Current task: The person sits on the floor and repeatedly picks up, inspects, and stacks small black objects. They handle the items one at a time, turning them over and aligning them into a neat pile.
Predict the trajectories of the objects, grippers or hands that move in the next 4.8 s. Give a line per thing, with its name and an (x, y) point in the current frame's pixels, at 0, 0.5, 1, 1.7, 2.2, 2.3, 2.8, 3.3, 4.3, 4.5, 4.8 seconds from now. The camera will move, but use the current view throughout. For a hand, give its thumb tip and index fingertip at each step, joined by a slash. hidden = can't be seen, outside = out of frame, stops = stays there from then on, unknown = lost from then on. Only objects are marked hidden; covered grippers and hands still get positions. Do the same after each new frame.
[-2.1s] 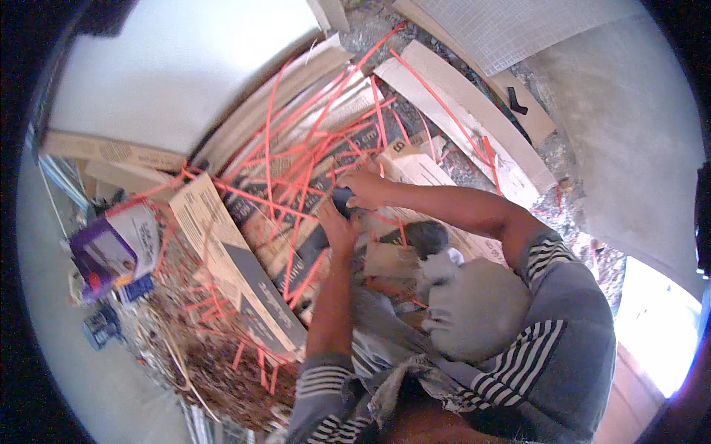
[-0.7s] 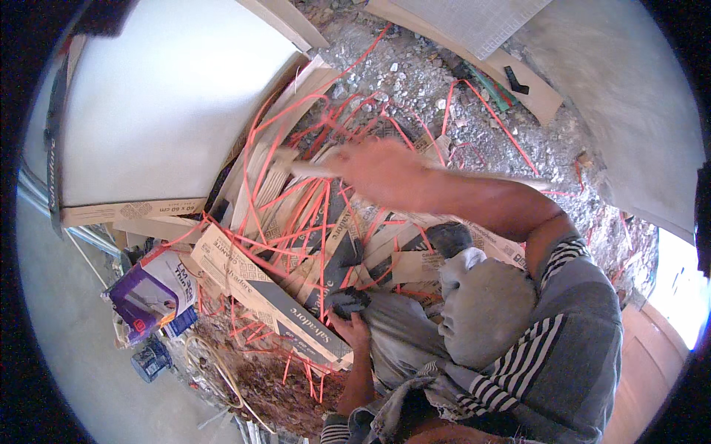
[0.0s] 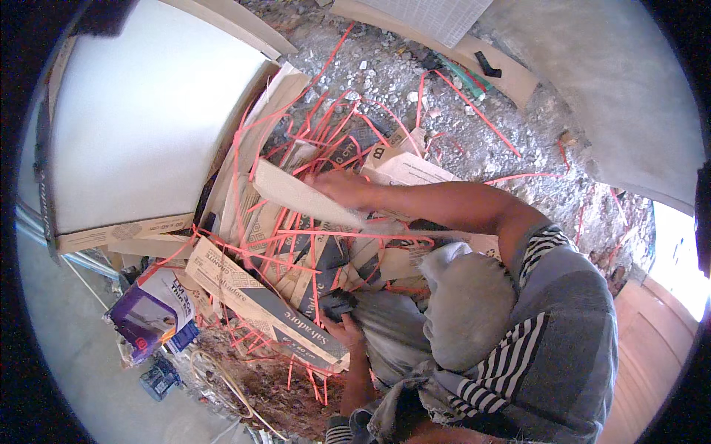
stack of black plastic corner protectors: (338, 303) (334, 307) (334, 305) (314, 234) (324, 231) (327, 232) (335, 235) (342, 239) (345, 249) (346, 246) (350, 244)
long pale cardboard strip: (339, 211) (316, 222) stops
black plastic corner protector: hidden hidden (464, 121) (355, 240) (349, 245) (350, 246) (357, 250) hidden hidden hidden hidden
left hand: (343, 310)/(323, 308) (341, 310)/(320, 307) (341, 311)/(320, 304) (328, 247)/(304, 238) (343, 238)/(291, 231) (345, 239)/(295, 231) (360, 243)/(305, 232) (326, 262)/(314, 234) (341, 246)/(327, 240) (338, 242)/(328, 231) (337, 238)/(332, 226)
right hand: (313, 187)/(313, 184) (381, 125)/(381, 117) (474, 102)/(478, 101) (365, 228)/(351, 227) (366, 228)/(364, 217) (366, 231)/(363, 216) (365, 234)/(354, 211) (364, 227)/(353, 202) (369, 241)/(330, 196) (368, 235)/(327, 177) (369, 235)/(323, 174)

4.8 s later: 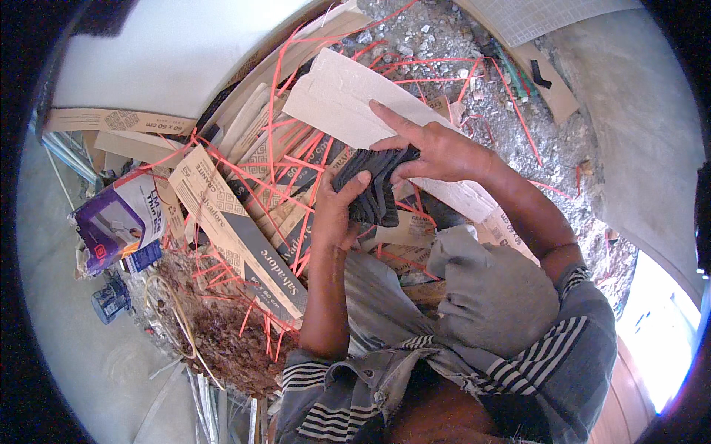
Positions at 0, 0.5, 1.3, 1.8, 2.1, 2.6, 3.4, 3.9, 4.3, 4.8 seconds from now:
stack of black plastic corner protectors: (373, 183) (367, 185) (364, 197) (335, 193) (335, 197) (344, 183) (316, 211) (329, 212) (329, 249) (328, 251)
orange packing strap: (511, 95) (511, 95) (511, 95) (511, 95) (511, 95) (511, 95) (511, 95) (534, 42) (523, 73) (523, 73)
left hand: (364, 172)/(355, 162) (364, 171)/(351, 163) (375, 211)/(352, 167) (352, 205)/(333, 169) (348, 203)/(315, 162) (357, 194)/(319, 167) (320, 210)/(305, 193) (330, 216)/(319, 201) (330, 251)/(323, 242) (327, 251)/(324, 246)
right hand: (397, 180)/(373, 101) (391, 183)/(365, 114) (374, 210)/(352, 172) (356, 214)/(346, 152) (342, 220)/(334, 149) (362, 220)/(332, 146) (485, 80)/(495, 73) (524, 45)/(517, 41) (423, 39)/(413, 24) (360, 55)/(355, 45)

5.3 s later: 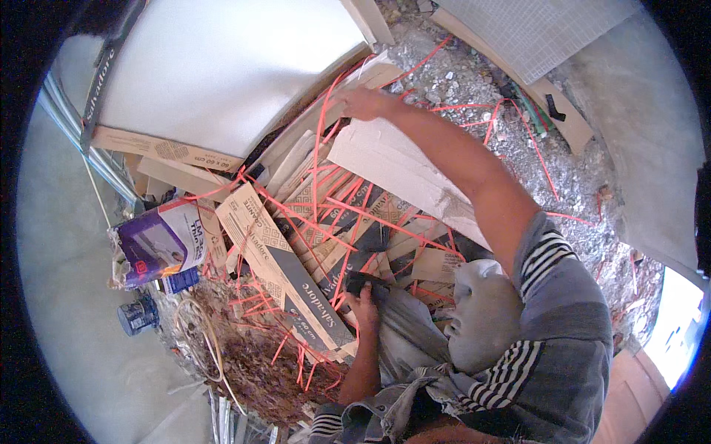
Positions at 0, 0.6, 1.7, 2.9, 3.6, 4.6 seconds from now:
stack of black plastic corner protectors: (366, 285) (366, 284) outside (318, 378) (324, 410) (325, 405)
orange packing strap: (383, 85) (403, 189) hidden (403, 277) outside outside
left hand: (365, 285)/(359, 280) (368, 286)/(358, 274) outside (315, 391)/(313, 353) (311, 425)/(308, 385) (316, 423)/(306, 377)
right hand: (342, 111)/(339, 102) (480, 183)/(478, 172) unknown

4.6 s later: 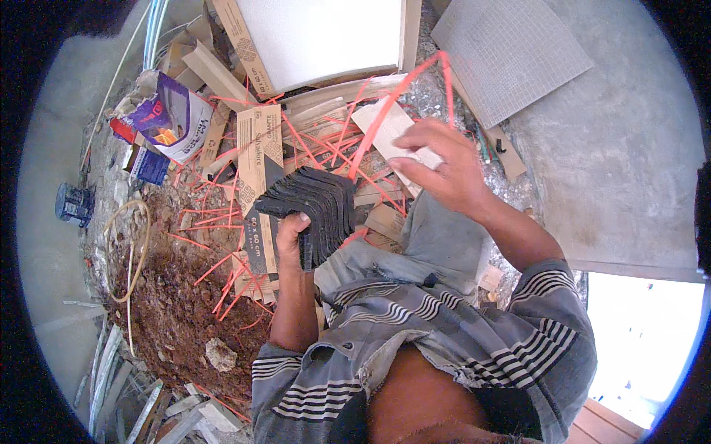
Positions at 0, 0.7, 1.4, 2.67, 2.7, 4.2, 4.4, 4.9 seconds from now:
stack of black plastic corner protectors: (314, 209) (330, 217) (330, 222) (349, 179) (350, 179) (329, 221) (332, 206) (327, 224)
long pale cardboard strip: (394, 135) (394, 135) (394, 135) (394, 135) (394, 135) (487, 277) (492, 291) hidden
orange packing strap: (380, 117) (366, 147) (383, 115) (466, 145) (467, 146) hidden hidden hidden
left hand: (301, 220)/(310, 182) (312, 223)/(326, 188) (308, 226)/(337, 183) (347, 188)/(330, 170) (349, 190)/(332, 171) (332, 222)/(319, 204) (337, 211)/(323, 189) (333, 227)/(319, 218)
right hand: (398, 163)/(397, 137) (375, 165)/(370, 163) (391, 155)/(398, 149) (487, 109)/(482, 90) (481, 114)/(476, 95) (506, 282)/(508, 279) (508, 289)/(512, 282) (414, 153)/(421, 147)

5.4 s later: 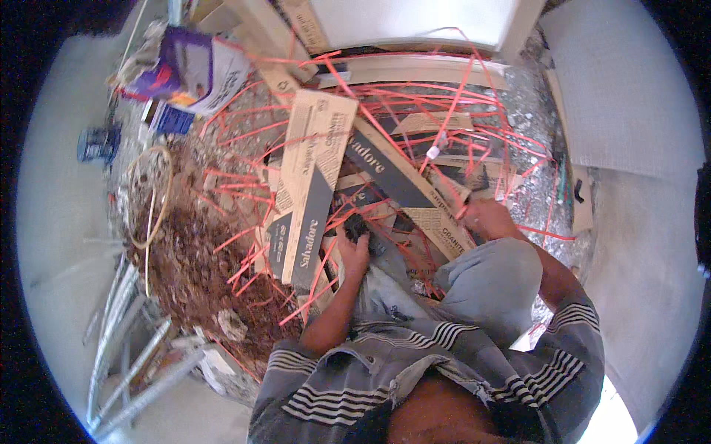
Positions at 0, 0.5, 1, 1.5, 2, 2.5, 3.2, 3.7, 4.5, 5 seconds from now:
stack of black plastic corner protectors: (357, 228) (362, 229) (366, 228) (364, 224) (368, 224) (366, 224) (335, 222) (256, 167) (258, 177) (248, 179)
black plastic corner protector: hidden hidden (334, 78) (252, 126) (287, 164) (256, 163) (249, 102) (289, 161) (298, 163) (287, 167)
orange packing strap: hidden hidden hidden (277, 151) (263, 164) (208, 164) (262, 95) (219, 88) (186, 164) (189, 145)
left hand: (365, 235)/(353, 223) (368, 233)/(353, 220) (372, 232)/(356, 221) (370, 226)/(353, 215) (374, 227)/(357, 216) (371, 225)/(356, 216) (336, 219)/(326, 213) (269, 172)/(243, 161) (286, 191)/(250, 163) (258, 194)/(243, 158)
right hand: (467, 220)/(474, 208) (360, 69)/(359, 65) (333, 69)/(334, 68) (256, 125)/(260, 121) (286, 160)/(287, 153) (259, 153)/(259, 146) (245, 94)/(243, 95) (284, 153)/(276, 141) (293, 162)/(290, 155) (285, 165)/(278, 158)

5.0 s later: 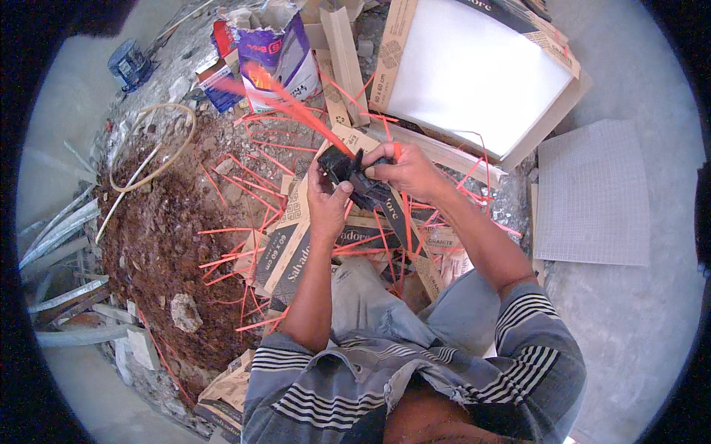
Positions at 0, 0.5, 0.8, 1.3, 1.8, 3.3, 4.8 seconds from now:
stack of black plastic corner protectors: (339, 170) (331, 175) (327, 176) (336, 171) (352, 178) (362, 179) (308, 189)
black plastic corner protector: (370, 178) (366, 153) (380, 161) (362, 191) (365, 185) hidden hidden
orange packing strap: (306, 114) (355, 116) hidden hidden hidden hidden hidden
left hand: (355, 182)/(332, 154) (325, 173)/(321, 159) (324, 173)/(314, 159) (344, 184)/(324, 158) (353, 187)/(341, 161) (341, 166)/(344, 153) (326, 194)/(301, 158)
right hand: (370, 175)/(365, 168) (380, 147)/(381, 140) (398, 160)/(391, 147) (368, 180)/(367, 167) (363, 177)/(363, 155) (362, 157)/(356, 141) (319, 206)/(315, 167)

